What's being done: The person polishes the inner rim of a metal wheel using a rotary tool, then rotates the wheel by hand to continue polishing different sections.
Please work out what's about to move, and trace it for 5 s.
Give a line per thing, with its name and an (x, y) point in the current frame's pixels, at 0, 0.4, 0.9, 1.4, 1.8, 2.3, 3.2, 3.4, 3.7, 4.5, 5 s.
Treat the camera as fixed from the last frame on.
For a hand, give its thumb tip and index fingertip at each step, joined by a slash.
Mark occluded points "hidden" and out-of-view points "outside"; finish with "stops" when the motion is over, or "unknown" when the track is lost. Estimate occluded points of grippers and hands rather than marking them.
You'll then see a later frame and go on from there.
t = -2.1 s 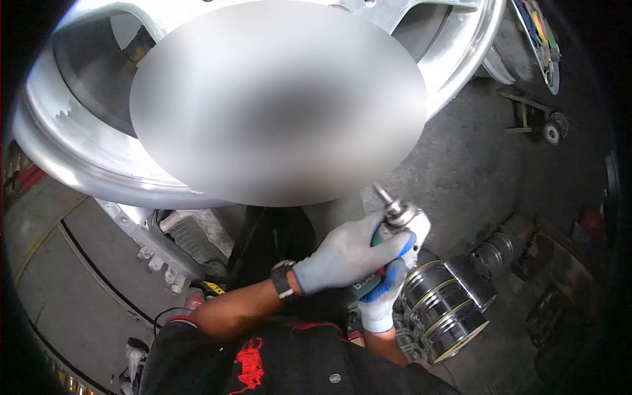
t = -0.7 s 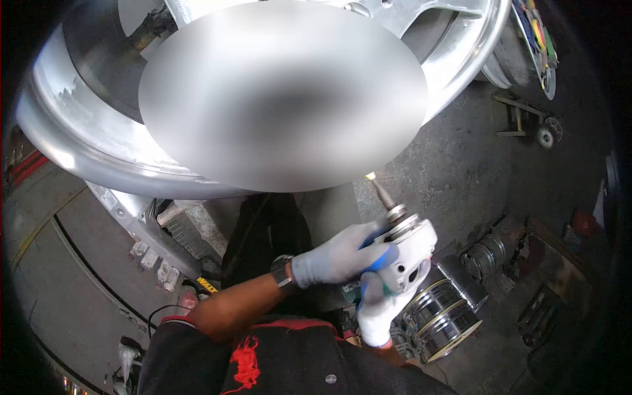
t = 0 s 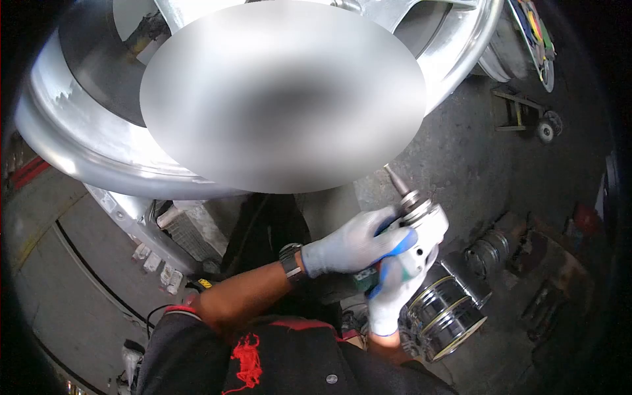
green and silver angle grinder with polishing bit: (403, 247) (401, 246) (383, 247) (386, 244) (387, 239) (393, 239) (392, 230) (369, 240) (391, 230) (367, 239) (383, 229)
left hand: (410, 234)/(414, 218) (411, 231)/(403, 218) (388, 235)/(378, 214) (393, 229)/(382, 217) (398, 228)/(388, 211) (405, 223)/(388, 217) (396, 229)/(393, 208) (376, 223)/(367, 213) (408, 212)/(391, 209) (369, 223)/(361, 196) (394, 214)/(375, 196)
right hand: (375, 253)/(425, 229) (401, 257)/(401, 224) (371, 240)/(378, 217) (385, 250)/(385, 221) (390, 246)/(382, 217) (397, 240)/(386, 214) (391, 239)/(389, 212) (365, 252)/(370, 215) (389, 240)/(388, 213) (357, 256)/(375, 215) (372, 244)/(382, 211)

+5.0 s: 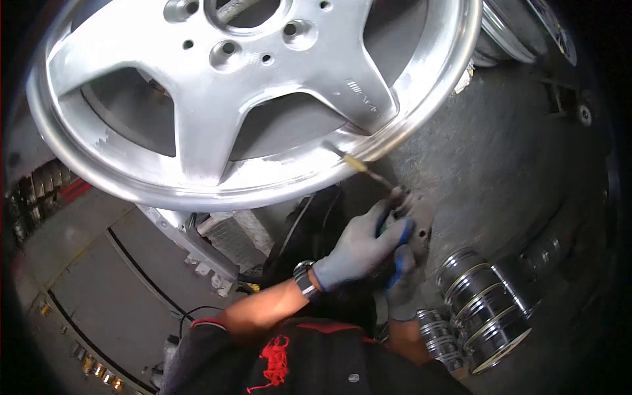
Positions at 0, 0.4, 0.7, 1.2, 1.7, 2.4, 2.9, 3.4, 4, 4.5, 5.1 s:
green and silver angle grinder with polishing bit: (400, 236) (405, 238) (401, 242) (405, 238) (415, 235) (404, 238) (399, 238) (402, 239) (401, 238) (394, 238) (402, 234)
left hand: (405, 221)/(393, 202) (404, 232)/(396, 212) (402, 235)/(398, 218) (405, 231)/(400, 213) (415, 227)/(408, 213) (404, 229)/(397, 213) (399, 229)/(393, 215) (403, 228)/(394, 214) (400, 228)/(392, 217) (395, 229)/(390, 216) (402, 219)/(399, 207)
right hand: (388, 252)/(403, 218) (406, 252)/(401, 220) (398, 253)/(397, 222) (416, 250)/(411, 212) (422, 240)/(422, 210) (410, 247)/(407, 210) (403, 248)/(401, 211) (408, 251)/(406, 213) (403, 249)/(404, 213) (396, 250)/(403, 212) (404, 238)/(398, 213)

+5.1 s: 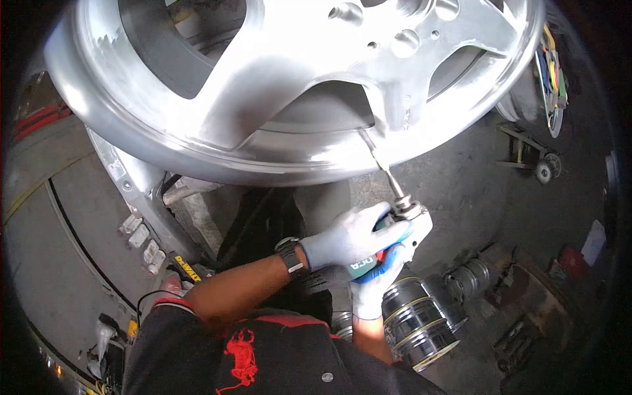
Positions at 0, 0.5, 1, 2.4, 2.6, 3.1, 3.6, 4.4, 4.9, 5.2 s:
green and silver angle grinder with polishing bit: (391, 239) (356, 251) (377, 246) (389, 243) (365, 252) (381, 247) (391, 241) (375, 244) (366, 245) (363, 246)
left hand: (401, 226)/(391, 214) (366, 238)/(353, 225) (385, 237)/(375, 224) (397, 225)/(395, 222) (368, 232)/(372, 218) (390, 226)/(393, 220) (396, 216)/(392, 217) (383, 218)/(393, 214) (373, 217)/(382, 214) (370, 220)/(373, 215)
right hand: (394, 243)/(385, 220) (350, 254)/(354, 228) (381, 256)/(381, 225) (386, 242)/(385, 226) (356, 249)/(370, 225) (385, 247)/(386, 223) (391, 239)/(396, 218) (363, 240)/(399, 215) (355, 244)/(394, 220) (350, 247)/(366, 213)

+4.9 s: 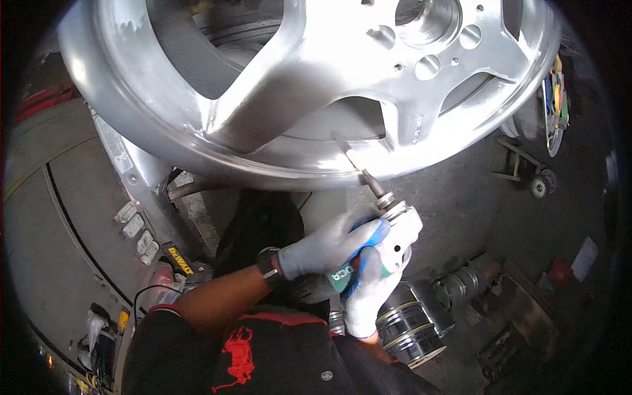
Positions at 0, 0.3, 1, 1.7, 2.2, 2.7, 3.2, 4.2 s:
green and silver angle grinder with polishing bit: (370, 251) (368, 252) (388, 248) (374, 253) (363, 255) (354, 260) (432, 293) (428, 293)
left hand: (379, 225)/(387, 222) (378, 228)/(378, 223) (396, 228)/(390, 231) (383, 228)/(380, 226) (371, 231)/(366, 222) (363, 245)/(346, 232) (351, 191)/(328, 149) (335, 233)/(332, 191)
right hand: (361, 249)/(397, 228) (356, 253)/(372, 221) (389, 246)/(383, 229) (377, 245)/(364, 237) (372, 254)/(360, 227) (356, 260)/(344, 234) (456, 300)/(435, 278) (454, 299)/(433, 274)

